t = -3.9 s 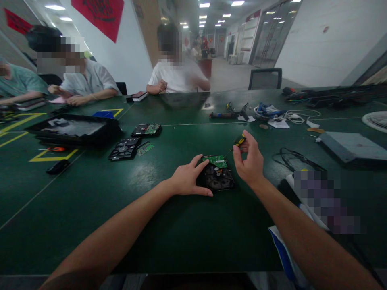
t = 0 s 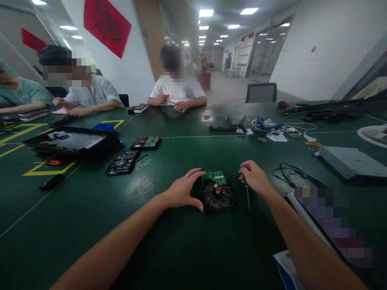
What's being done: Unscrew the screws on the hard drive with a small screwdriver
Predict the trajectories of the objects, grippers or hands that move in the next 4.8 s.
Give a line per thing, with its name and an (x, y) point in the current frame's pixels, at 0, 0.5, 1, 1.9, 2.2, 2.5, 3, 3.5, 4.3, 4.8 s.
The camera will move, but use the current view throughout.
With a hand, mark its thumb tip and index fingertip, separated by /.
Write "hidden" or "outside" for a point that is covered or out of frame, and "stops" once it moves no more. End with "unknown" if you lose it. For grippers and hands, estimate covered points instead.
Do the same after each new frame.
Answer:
small yellow and black screwdriver: (247, 185) (250, 185) (243, 179) (232, 182) (233, 181) (244, 190) (247, 160) (236, 161) (230, 166) (222, 166)
left hand: (205, 210)/(206, 172) (200, 185)/(202, 174) (198, 183)/(199, 171) (210, 173)/(208, 172) (209, 173)/(208, 171) (210, 174)/(208, 172) (199, 176)/(194, 176) (198, 184)/(192, 186) stops
right hand: (241, 169)/(240, 166) (240, 171)/(237, 171) (234, 171)/(233, 173) (224, 181)/(224, 183) (226, 183)/(223, 183) (230, 178)/(228, 177) (242, 159)/(245, 148) (232, 167)/(237, 148) (223, 172)/(234, 152) (215, 171)/(221, 150)

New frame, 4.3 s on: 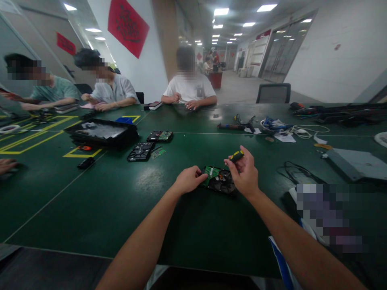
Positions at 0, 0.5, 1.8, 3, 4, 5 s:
small yellow and black screwdriver: (235, 158) (228, 157) (226, 158) (226, 157) (226, 157) (223, 158)
right hand: (229, 162)/(240, 146) (222, 161)/(228, 143) (228, 153)/(226, 149) (227, 144)/(222, 152) (225, 142)/(221, 150) (221, 142)/(218, 150)

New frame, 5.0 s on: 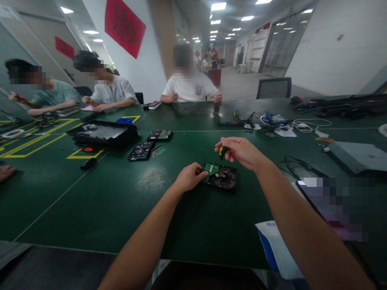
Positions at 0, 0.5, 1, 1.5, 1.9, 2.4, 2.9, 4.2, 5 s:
left hand: (207, 173)/(202, 170) (206, 173)/(206, 164) (206, 173)/(210, 165) (261, 223)/(255, 214) (280, 287)/(280, 248) (203, 163)/(203, 158) (202, 169)/(203, 168) stops
right hand: (219, 138)/(217, 146) (222, 146)/(222, 149) (219, 141)/(218, 142) (218, 145)/(224, 147) (216, 144)/(218, 146) (217, 147)/(223, 147) (215, 142)/(217, 147) (220, 143)/(222, 144) (223, 153)/(218, 149)

